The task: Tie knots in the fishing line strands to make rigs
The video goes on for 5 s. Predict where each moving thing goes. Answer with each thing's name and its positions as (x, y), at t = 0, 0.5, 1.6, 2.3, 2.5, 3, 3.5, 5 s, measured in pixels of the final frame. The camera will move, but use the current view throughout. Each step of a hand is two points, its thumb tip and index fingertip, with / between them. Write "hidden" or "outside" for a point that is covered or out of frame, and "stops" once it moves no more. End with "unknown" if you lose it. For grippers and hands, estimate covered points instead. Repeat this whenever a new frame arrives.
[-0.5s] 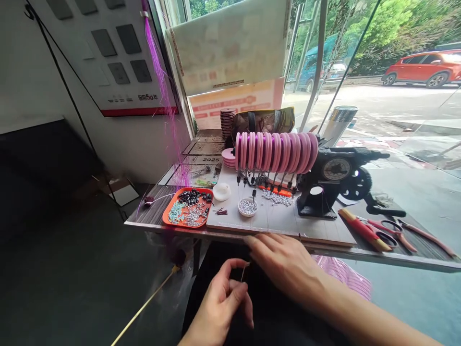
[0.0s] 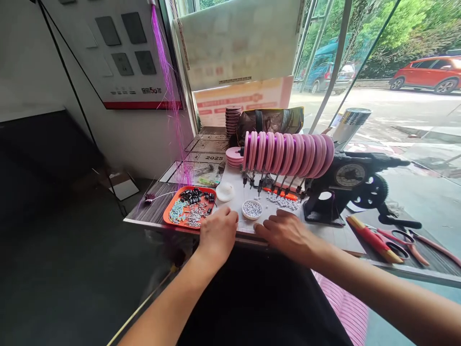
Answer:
thin metal needle tool: (246, 245) (244, 219) stops
thin fishing line strand: hidden hidden (260, 269) (255, 273) (253, 276) stops
left hand: (234, 220)/(238, 223) (217, 209)/(219, 212) (256, 272)/(259, 272) (251, 267)/(250, 276) (253, 270)/(251, 276) (253, 275)/(252, 279) (253, 279)/(252, 284) (242, 268)/(235, 271)
right hand: (264, 228)/(262, 233) (241, 320)/(249, 324) (282, 245)/(249, 248) (260, 276)/(259, 279) (259, 274)/(257, 281) (264, 275)/(262, 285) (266, 277)/(264, 287) (269, 275)/(267, 287)

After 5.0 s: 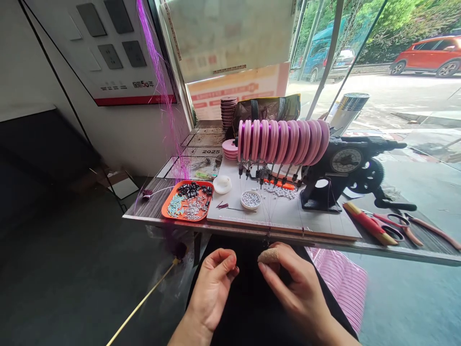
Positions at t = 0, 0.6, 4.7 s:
thin fishing line strand: (251, 265) (251, 253) (266, 233)
left hand: (238, 257)/(231, 261) (239, 243)/(238, 246) (250, 222)/(259, 210)
right hand: (264, 262)/(262, 273) (266, 260)/(264, 268) (274, 250)/(271, 258)

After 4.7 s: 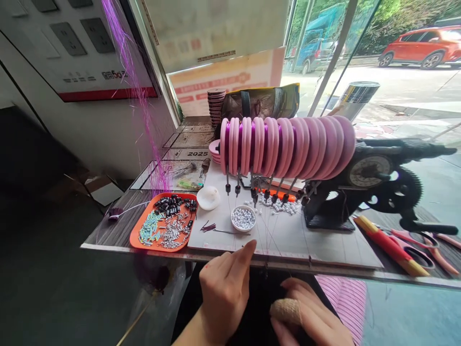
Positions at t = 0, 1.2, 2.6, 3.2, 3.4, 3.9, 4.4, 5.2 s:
thin fishing line strand: (267, 279) outside outside outside outside outside (243, 336) (240, 331)
left hand: (244, 257)/(255, 243) outside outside outside outside (241, 343)/outside (239, 333)/outside (230, 331)/outside
right hand: (278, 307)/(275, 323) outside outside outside outside outside (250, 333)/outside (250, 327)/(252, 343)

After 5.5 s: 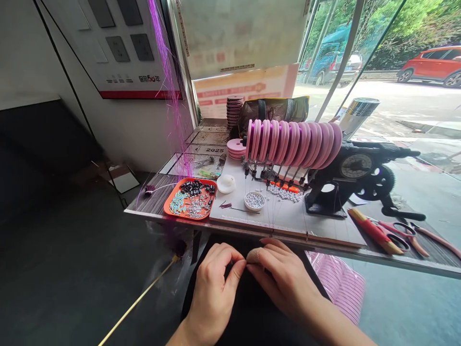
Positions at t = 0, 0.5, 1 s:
thin fishing line strand: (246, 262) (245, 260) (238, 257)
left hand: (244, 258)/(245, 271) (238, 255)/(241, 266) (208, 222)/(211, 222)

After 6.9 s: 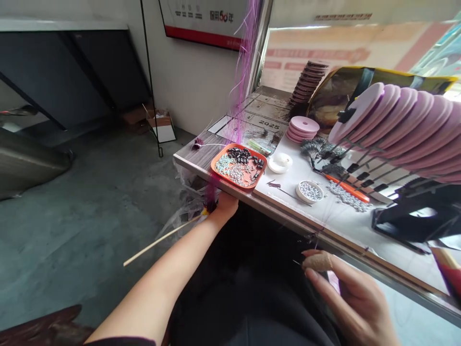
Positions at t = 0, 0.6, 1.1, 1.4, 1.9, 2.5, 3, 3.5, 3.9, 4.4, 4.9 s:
thin fishing line strand: (298, 264) (318, 253) (324, 253) (320, 250) (295, 244) (297, 234) (294, 235) (290, 236) (292, 232) (287, 195) (278, 194)
left hand: (247, 196)/(244, 190) (249, 244)/(256, 249) (278, 235)/(278, 230) (276, 248)/(278, 248) (247, 173)/(249, 176) (293, 230)/(280, 218) (288, 234)/(272, 222) (280, 238)/(291, 238) (285, 226)/(287, 236) (267, 191)/(269, 185) (257, 215)/(273, 192)
right hand: (309, 272)/(309, 278) (327, 260)/(324, 262) (335, 259)/(332, 265) (333, 256)/(329, 264) (306, 251)/(302, 257) (309, 240)/(302, 244) (306, 239)/(299, 245) (296, 236)/(290, 239) (301, 235)/(296, 239) (292, 196)/(287, 203) (285, 197)/(284, 206)

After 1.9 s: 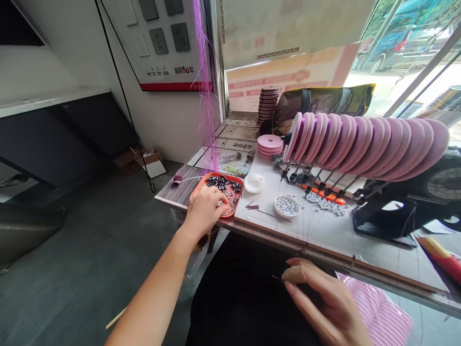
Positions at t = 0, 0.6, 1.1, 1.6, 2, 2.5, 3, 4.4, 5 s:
thin fishing line strand: (278, 279) (277, 267) (275, 268) (272, 269) (273, 265) (264, 221) (259, 219) hidden hidden
small metal swivel: hidden (266, 258) (269, 264) (269, 267) (272, 265) hidden hidden hidden hidden
left hand: (226, 204)/(228, 207) (272, 263)/(260, 250) (270, 267)/(253, 256) (264, 273)/(272, 272) (264, 260)/(269, 270) (244, 222)/(245, 214) (245, 245)/(254, 218) (242, 241)/(254, 218) (243, 239)/(254, 217)
right hand: (288, 285)/(287, 293) (288, 272)/(283, 279) (286, 270)/(280, 279) (277, 269)/(272, 273) (282, 266)/(276, 273) (269, 222)/(266, 230) (265, 222)/(266, 232) (303, 224)/(311, 240) (318, 234)/(319, 239)

